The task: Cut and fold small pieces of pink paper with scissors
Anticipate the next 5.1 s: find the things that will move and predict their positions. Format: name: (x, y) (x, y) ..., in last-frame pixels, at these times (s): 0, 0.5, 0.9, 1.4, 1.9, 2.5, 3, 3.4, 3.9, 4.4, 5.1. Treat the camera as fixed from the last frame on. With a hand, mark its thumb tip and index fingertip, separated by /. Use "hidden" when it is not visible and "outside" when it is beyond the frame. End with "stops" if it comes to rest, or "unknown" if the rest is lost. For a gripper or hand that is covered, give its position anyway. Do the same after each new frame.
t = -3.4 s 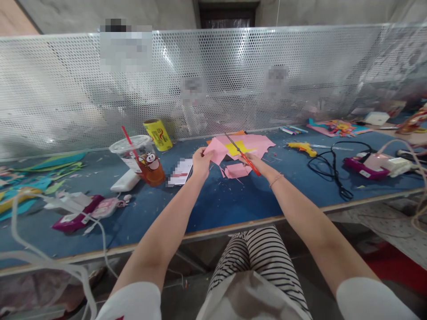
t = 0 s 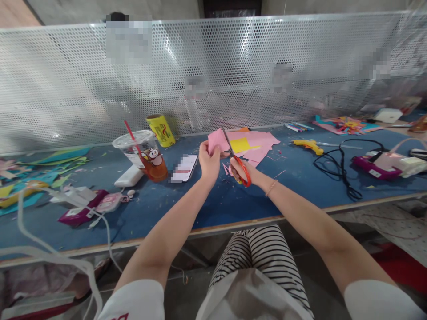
red-handled scissors: (238, 157) (240, 155) (255, 149) (252, 149) (250, 171) stops
small pink paper piece: (218, 142) (216, 142) (232, 149) (232, 153) (230, 153) (236, 155) stops
left hand: (219, 146)/(214, 144) (218, 146)/(215, 143) (231, 155)/(231, 153) (228, 153)/(228, 152) (225, 154)/(226, 149) (229, 157)/(231, 153) (227, 158)/(230, 155) (236, 157)/(235, 156) (234, 152)/(237, 150) (233, 152)/(232, 147) (235, 154)/(231, 149)

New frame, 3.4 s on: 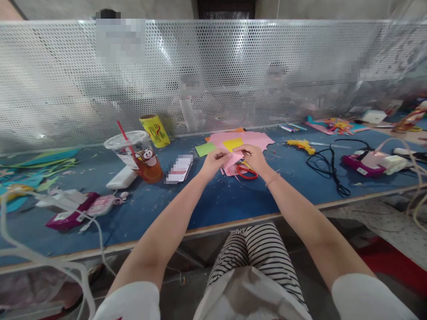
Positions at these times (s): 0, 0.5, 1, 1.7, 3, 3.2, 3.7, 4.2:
left hand: (231, 157)/(230, 156) (229, 153)/(232, 150) (228, 153)/(227, 147) (230, 154)/(226, 149) (230, 154)/(228, 148) (229, 154)/(228, 148) (232, 154)/(230, 149) (230, 152)/(227, 148)
right hand: (242, 152)/(234, 152) (241, 151)/(236, 152) (238, 153)/(233, 153) (237, 153)/(232, 152) stops

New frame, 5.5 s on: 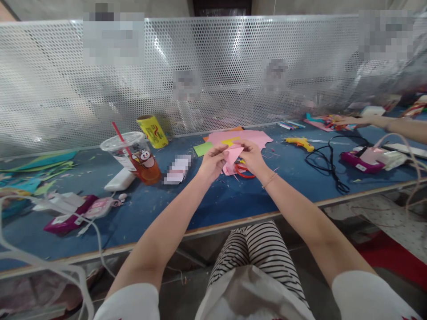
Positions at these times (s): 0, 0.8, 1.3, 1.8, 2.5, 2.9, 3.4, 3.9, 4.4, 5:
left hand: (229, 154)/(226, 147) (231, 154)/(228, 149) stops
right hand: (234, 153)/(234, 143) (234, 154)/(232, 146) (234, 155)/(234, 148) (241, 147)/(242, 143) (237, 151)/(243, 146) (238, 150)/(243, 145) (237, 151)/(242, 146) (235, 153)/(241, 146) (235, 152)/(241, 146) (233, 156)/(233, 150)

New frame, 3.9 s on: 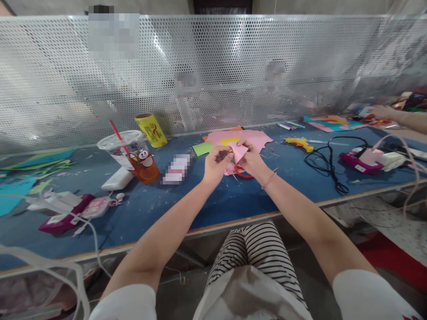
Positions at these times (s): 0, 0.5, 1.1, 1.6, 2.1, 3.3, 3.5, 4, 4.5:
small pink paper piece: (238, 152) (237, 151) (232, 156) (231, 157) (230, 156) (228, 149) stops
right hand: (234, 153)/(240, 146) (234, 151)/(240, 145) (232, 156)/(232, 150) (233, 156)/(231, 144) (233, 159)/(229, 144) (232, 150)/(234, 149) (233, 150)/(233, 151) (232, 150)/(233, 150) (229, 154)/(230, 154)

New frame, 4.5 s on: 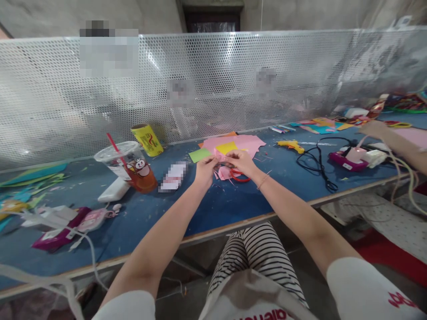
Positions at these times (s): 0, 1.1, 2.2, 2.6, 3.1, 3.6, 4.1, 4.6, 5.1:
right hand: (224, 160)/(225, 160) (223, 163)/(227, 165) (221, 166)/(225, 169) (221, 166)/(225, 169) (230, 156)/(231, 159) (228, 160)/(222, 153) (229, 159)/(222, 159) (230, 162)/(221, 163) (231, 159)/(224, 154)

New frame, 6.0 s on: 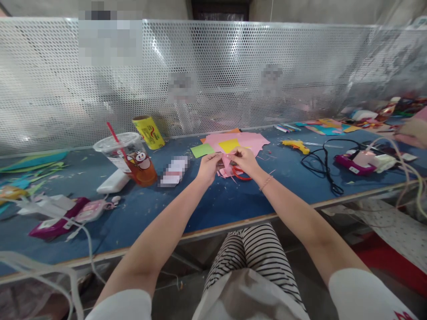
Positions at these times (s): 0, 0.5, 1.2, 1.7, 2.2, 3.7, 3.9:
small pink paper piece: (226, 160) (226, 161) (226, 160) (220, 152) (225, 155) (229, 156) (230, 156)
left hand: (224, 154)/(225, 156) (228, 156)/(227, 157) (226, 157)/(225, 159) (219, 153)/(217, 154) (224, 156)/(222, 154) (230, 161)/(228, 159) (231, 163)/(230, 160)
right hand: (228, 156)/(231, 157) (228, 156)/(229, 157) (229, 155)/(227, 154) (225, 165)/(218, 159) (229, 158)/(226, 156) (228, 156)/(229, 152) (227, 157)/(232, 160)

